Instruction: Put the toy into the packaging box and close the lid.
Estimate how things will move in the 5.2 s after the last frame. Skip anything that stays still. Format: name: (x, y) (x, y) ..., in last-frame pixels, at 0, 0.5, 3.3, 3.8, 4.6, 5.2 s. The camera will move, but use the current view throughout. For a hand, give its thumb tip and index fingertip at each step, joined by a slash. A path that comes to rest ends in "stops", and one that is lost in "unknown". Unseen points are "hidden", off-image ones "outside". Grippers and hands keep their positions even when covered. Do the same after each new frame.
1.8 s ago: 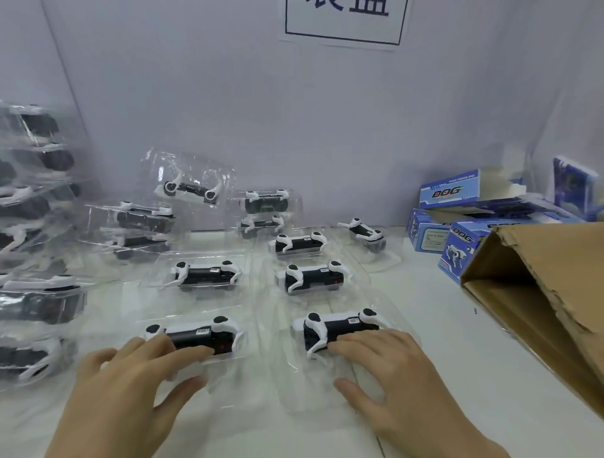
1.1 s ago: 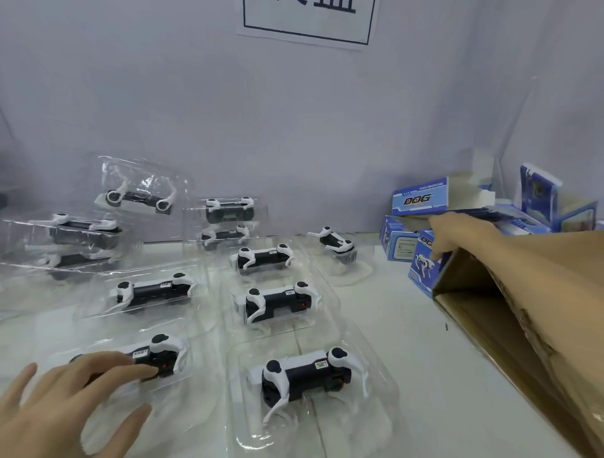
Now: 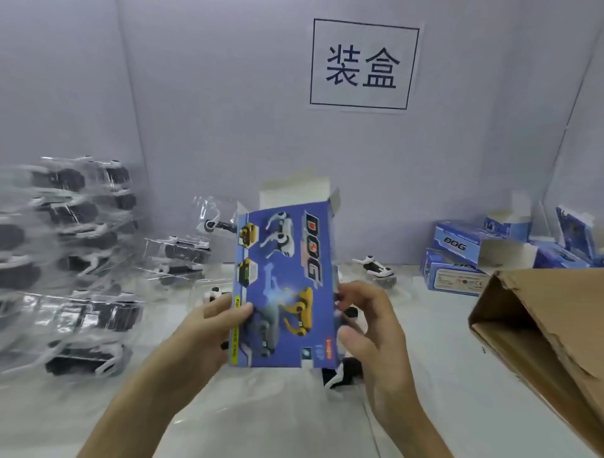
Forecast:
blue DOG packaging box: (285, 283) (340, 314) (339, 447) (346, 394) (347, 391) (352, 416)
robot dog toy in clear plastic tray: (343, 373) hidden (351, 395) (364, 282) (329, 305) (318, 316)
left hand: (258, 310)/(267, 300) (339, 315)/(354, 298) outside/(310, 352) (329, 429)/(324, 354) (333, 421)/(298, 337) (341, 430)/(296, 339)
right hand: (333, 329)/(337, 293) (370, 335)/(365, 302) (494, 350)/(479, 313) (407, 356)/(375, 346) (394, 399)/(398, 370) (321, 347)/(305, 294)

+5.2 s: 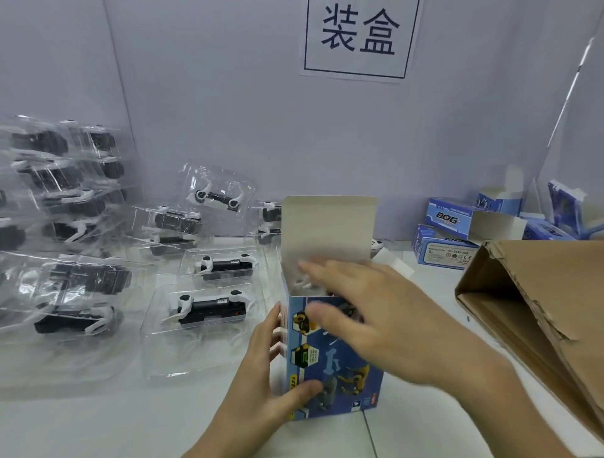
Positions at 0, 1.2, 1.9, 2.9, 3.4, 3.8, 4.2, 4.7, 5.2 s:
blue DOG packaging box: (332, 359) (338, 351) (336, 350) (340, 343) (337, 347) (333, 346) (330, 347) (335, 348) (330, 346)
robot dog toy in clear plastic tray: (307, 281) (335, 286) (335, 284) hidden hidden hidden hidden hidden hidden
left hand: (324, 382)/(283, 300) (315, 283)/(335, 292) (310, 280)/(332, 291) (329, 326)/(327, 294) (313, 327)/(312, 299) (308, 323)/(306, 295) (303, 321)/(310, 292) (309, 321)/(321, 295) (303, 323)/(297, 294)
right hand: (305, 299)/(292, 252) (384, 282)/(389, 258) (362, 270)/(382, 221) (335, 285)/(312, 271) (330, 286)/(300, 268) (332, 292)/(299, 275) (323, 291)/(290, 278) (326, 294)/(293, 273) (330, 289)/(307, 274)

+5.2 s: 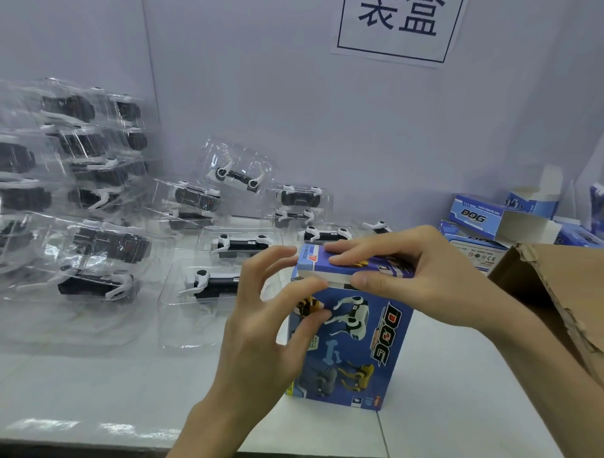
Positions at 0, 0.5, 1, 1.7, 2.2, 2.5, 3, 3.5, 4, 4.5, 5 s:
blue DOG packaging box: (352, 335) (346, 333) (341, 337) (340, 338) (362, 340) (368, 336) (368, 341) (348, 338) (350, 335) (350, 335) (367, 319)
left hand: (324, 309)/(321, 279) (312, 308)/(314, 274) (312, 310)/(308, 274) (311, 303)/(308, 273) (347, 305)/(351, 286) (368, 297)/(374, 279) (374, 301)/(379, 290) (328, 285)/(332, 269) (332, 284)/(334, 272) (332, 283)/(328, 285) (353, 370)/(333, 305)
right hand: (357, 277)/(333, 259) (357, 269)/(329, 258) (349, 275)/(323, 259) (356, 276)/(315, 265) (371, 281)/(358, 278) (399, 276)/(391, 269) (399, 285)/(388, 281) (414, 293)/(393, 277) (406, 292)/(395, 281) (368, 285)/(351, 274) (425, 285)/(402, 269)

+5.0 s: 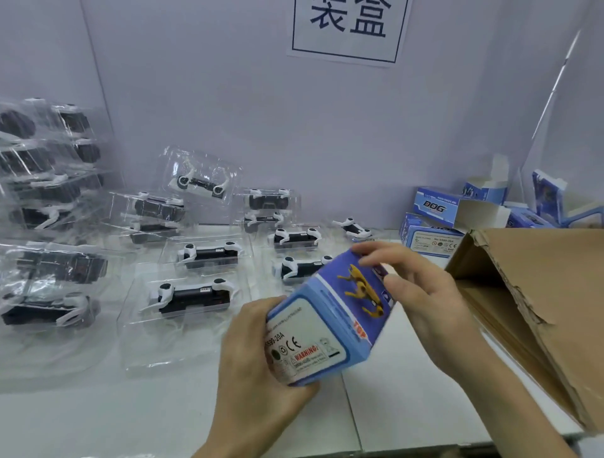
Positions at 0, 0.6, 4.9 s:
blue DOG packaging box: (330, 316) (401, 239) hidden
left hand: (322, 368)/(297, 306) (301, 355)/(280, 294) unknown
right hand: (380, 277)/(359, 264) (453, 258)/(430, 253) unknown

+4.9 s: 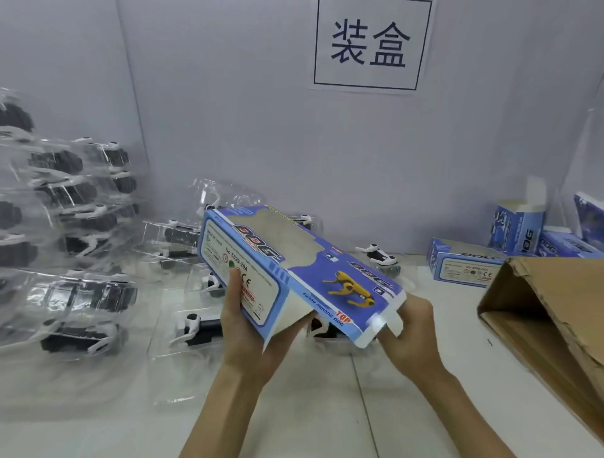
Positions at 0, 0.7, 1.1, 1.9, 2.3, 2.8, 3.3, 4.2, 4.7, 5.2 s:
blue DOG packaging box: hidden (238, 275) (223, 276) (239, 270) (263, 272) (311, 273) (365, 308) (366, 328) stops
robot dog toy in clear plastic tray: (330, 330) (353, 320) (359, 312) (348, 297) (361, 296) (392, 266) (377, 286) (361, 268) (376, 270) (371, 268)

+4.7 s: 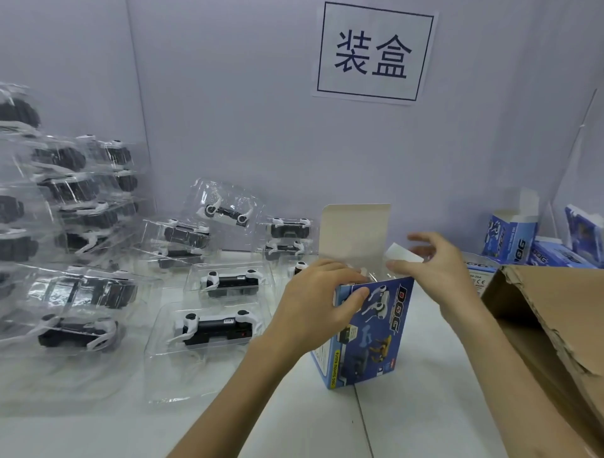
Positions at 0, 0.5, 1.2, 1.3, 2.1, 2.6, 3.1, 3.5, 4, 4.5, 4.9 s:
blue DOG packaging box: (364, 329) (363, 330) (361, 336) (359, 339) (365, 339) (363, 339) (360, 342) (360, 342) (365, 343) stops
left hand: (367, 284)/(365, 272) (367, 285)/(363, 277) (343, 286)/(353, 282) (339, 288)/(357, 281) (327, 298)/(338, 287) (334, 298)/(338, 287) (332, 296)/(342, 284) (337, 293)/(343, 281) (374, 304)/(369, 292) (366, 299)/(367, 278) (376, 303)/(378, 294)
right hand: (386, 259)/(403, 236) (394, 263)/(385, 258) (384, 272)/(383, 231) (386, 277)/(380, 250) (364, 282)/(355, 271) (353, 284)/(339, 267) (359, 278)/(336, 269) (358, 281)/(333, 270) (396, 288)/(387, 286) (394, 309)/(388, 278) (398, 290)/(386, 275)

